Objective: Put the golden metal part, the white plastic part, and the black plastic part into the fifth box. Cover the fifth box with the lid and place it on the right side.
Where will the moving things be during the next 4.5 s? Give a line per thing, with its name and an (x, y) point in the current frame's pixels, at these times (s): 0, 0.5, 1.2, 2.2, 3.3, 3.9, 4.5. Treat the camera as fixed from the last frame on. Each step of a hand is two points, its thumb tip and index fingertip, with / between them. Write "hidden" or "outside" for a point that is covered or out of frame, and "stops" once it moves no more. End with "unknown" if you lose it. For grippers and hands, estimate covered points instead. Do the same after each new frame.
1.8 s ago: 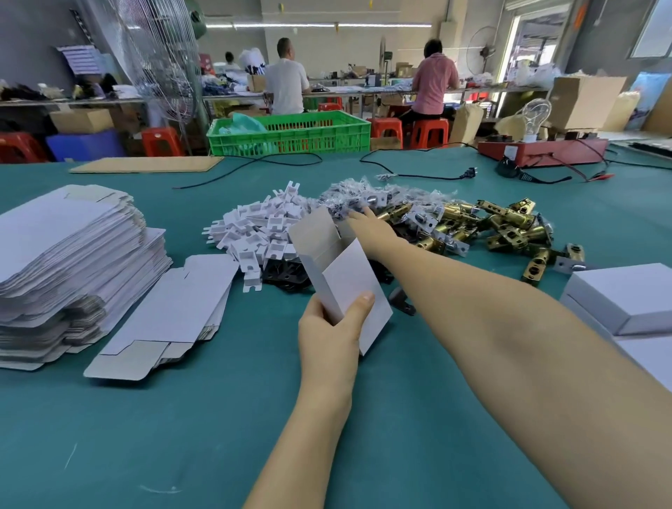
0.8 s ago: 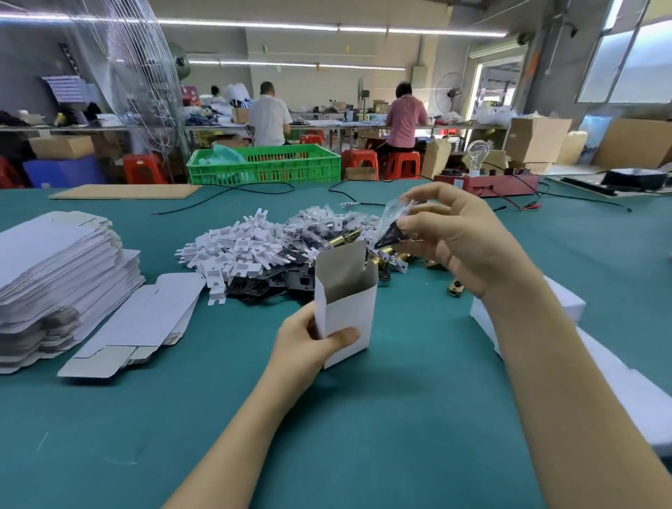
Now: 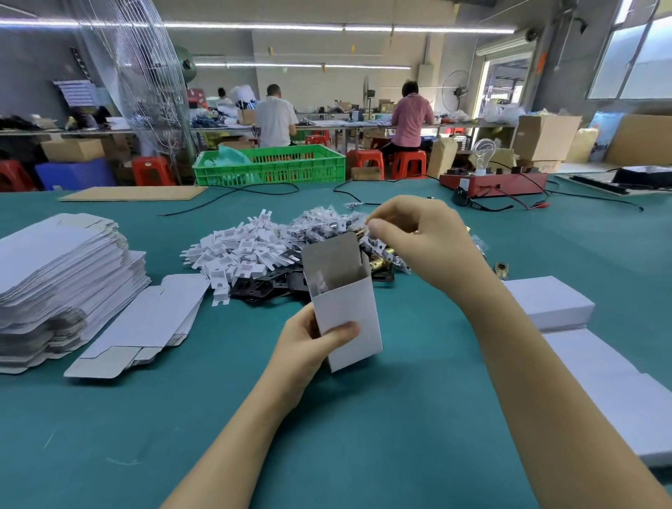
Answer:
white cardboard box: (346, 313) (345, 320) (351, 324) (353, 325) (353, 332) (348, 328) (350, 325)
left hand: (356, 330)/(354, 304) (362, 336)/(357, 312) (364, 324)/(358, 300) (333, 288)/(354, 276) (331, 286)/(350, 281) (336, 297)/(345, 283) (331, 292)/(343, 277)
right hand: (371, 224)/(367, 227) (322, 282)/(365, 261) (370, 273)/(354, 291) (377, 271)/(337, 276) (382, 284)/(357, 281) (377, 294)/(366, 278) (372, 292)/(367, 271)

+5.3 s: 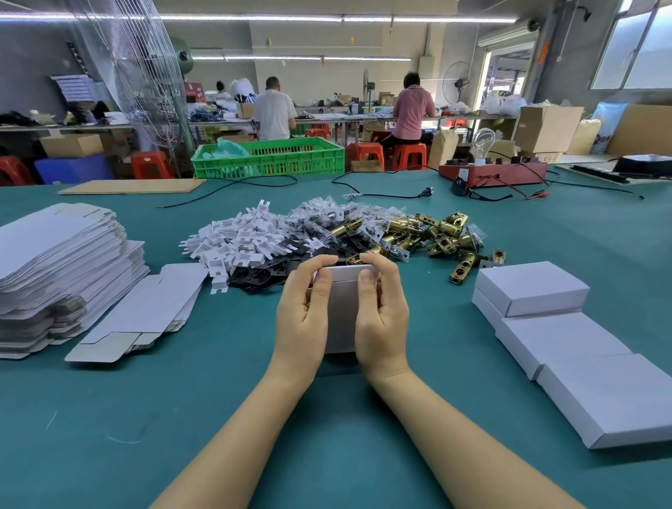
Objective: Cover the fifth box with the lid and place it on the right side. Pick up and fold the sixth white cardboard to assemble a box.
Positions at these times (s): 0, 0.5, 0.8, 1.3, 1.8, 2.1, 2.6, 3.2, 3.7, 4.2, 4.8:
white cardboard box: (343, 310) (346, 309) (347, 310) (346, 309) (356, 299) (348, 310) (366, 316) (583, 327) (573, 330) (575, 329) (587, 323)
left hand: (324, 272)/(339, 260) (329, 276)/(345, 265) (332, 275)/(345, 271) (335, 284)/(344, 274) (354, 305)/(345, 287) (341, 300)/(330, 285) (320, 277)/(342, 298) (324, 279)/(345, 301) (330, 281)/(348, 300) (334, 281)/(349, 303) (238, 279)/(249, 278)
right hand: (364, 272)/(359, 256) (368, 275)/(357, 263) (367, 275)/(358, 266) (361, 273)/(356, 271) (374, 260)/(378, 266) (354, 275)/(367, 274) (349, 333)/(351, 256) (535, 326)/(556, 257) (521, 330)/(553, 268) (524, 323)/(561, 275) (401, 296)/(397, 306)

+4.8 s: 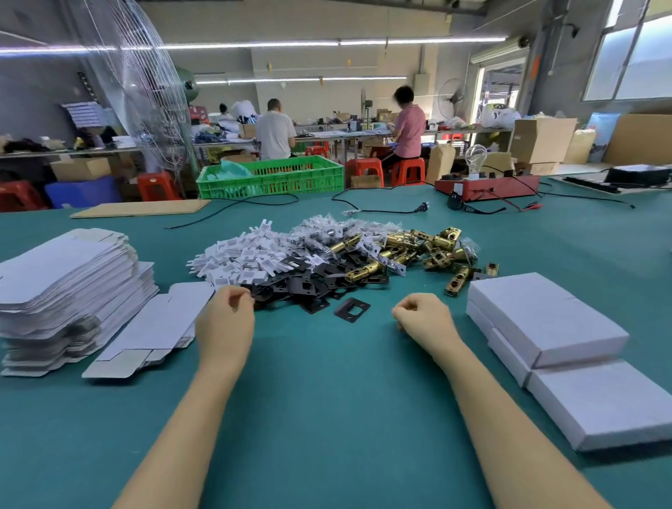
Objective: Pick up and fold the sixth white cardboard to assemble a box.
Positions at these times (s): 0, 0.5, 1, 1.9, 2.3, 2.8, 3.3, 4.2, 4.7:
white cardboard box: (158, 324) (160, 319) (300, 271) (353, 299) (336, 280) (338, 278) (321, 280) (336, 287) (345, 290)
left hand: (242, 297)/(252, 295) (187, 329)/(166, 334) (274, 299)/(270, 297) (332, 332)/(326, 312) (325, 318)/(322, 300) (324, 317)/(323, 301) (318, 298)/(310, 292) (330, 304)/(333, 293) (345, 309)/(340, 290)
right hand: (396, 309)/(392, 319) (404, 306)/(400, 316) (390, 287)/(394, 316) (362, 303)/(356, 298) (342, 329)/(346, 299) (351, 318)/(369, 266) (344, 326)/(355, 268) (358, 282)/(344, 299) (368, 267)/(356, 274)

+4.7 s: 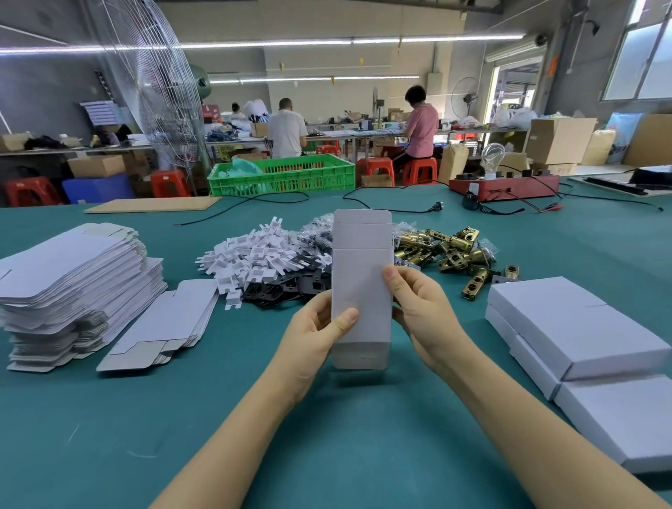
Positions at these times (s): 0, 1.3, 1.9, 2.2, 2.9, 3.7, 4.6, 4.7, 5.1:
white cardboard box: (362, 291) (373, 279) (373, 292) (371, 297) (355, 303) (358, 315) (358, 323) stops
left hand: (360, 311)/(355, 290) (345, 270)/(332, 254) (368, 285)/(361, 266) (363, 290)/(356, 267) (330, 252)/(370, 254) (332, 262)/(345, 233) (333, 257)/(346, 268) (338, 259)/(347, 264) (357, 262)/(352, 255)
right hand: (385, 267)/(371, 274) (374, 268)/(371, 256) (397, 254)/(383, 267) (404, 258)/(374, 267) (391, 261)/(352, 273) (374, 260)/(360, 256) (375, 263)/(353, 269) (372, 268)/(354, 269) (369, 262)/(371, 260)

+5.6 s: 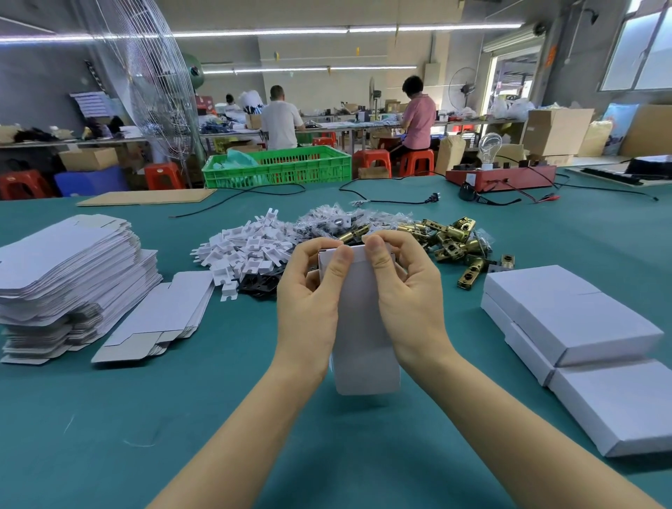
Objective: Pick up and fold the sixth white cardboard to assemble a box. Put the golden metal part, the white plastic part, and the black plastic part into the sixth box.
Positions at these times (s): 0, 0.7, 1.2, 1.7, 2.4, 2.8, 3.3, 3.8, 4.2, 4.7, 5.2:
white cardboard box: (360, 312) (366, 311) (368, 313) (368, 317) (371, 319) (335, 296) (387, 268) (362, 301) (349, 308) (336, 300) (334, 298)
left hand: (350, 248)/(351, 249) (344, 240)/(356, 239) (349, 247)/(359, 246) (342, 245)/(360, 251) (363, 262)/(362, 253) (276, 249)/(280, 254) (388, 312)/(386, 282) (367, 310)/(352, 290) (370, 333)/(356, 298) (357, 317)/(339, 296) (351, 312)/(339, 296)
right hand: (368, 238)/(362, 244) (373, 228)/(366, 237) (374, 230)/(367, 246) (375, 232)/(367, 256) (375, 233)/(361, 249) (375, 253)/(376, 261) (393, 266)/(401, 244) (374, 286)/(362, 280) (364, 297)/(350, 286) (408, 273)/(407, 276) (433, 228)/(439, 208)

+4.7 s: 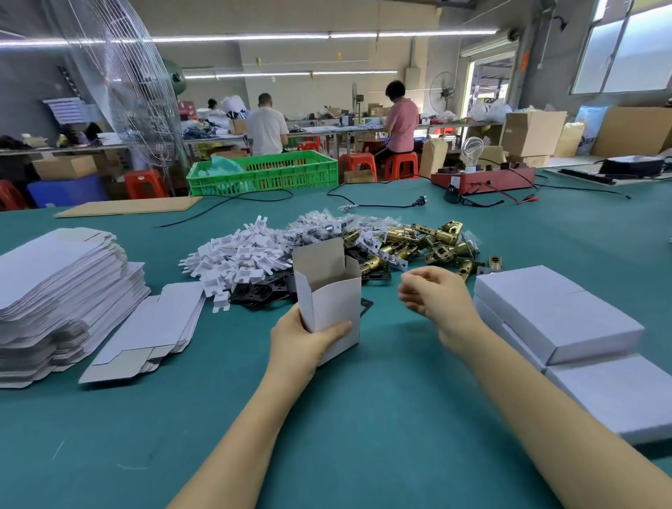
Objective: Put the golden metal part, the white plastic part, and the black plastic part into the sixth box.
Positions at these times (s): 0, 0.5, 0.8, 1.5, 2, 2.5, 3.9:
white cardboard box: (331, 307) (328, 305) (327, 300) (325, 303) (351, 306) stops
golden metal latch: hidden hidden hidden (453, 227) (418, 218) (370, 255) hidden
left hand: (352, 324)/(333, 303) (345, 319)/(333, 303) (345, 317)/(332, 302) (346, 318)/(331, 298) (362, 335)/(353, 306) stops
right hand: (400, 278)/(400, 281) (422, 232)/(427, 212) (421, 237)/(425, 230) (474, 203)/(472, 207) (447, 208)/(441, 204) (385, 216)/(386, 211) (371, 273)/(365, 277)

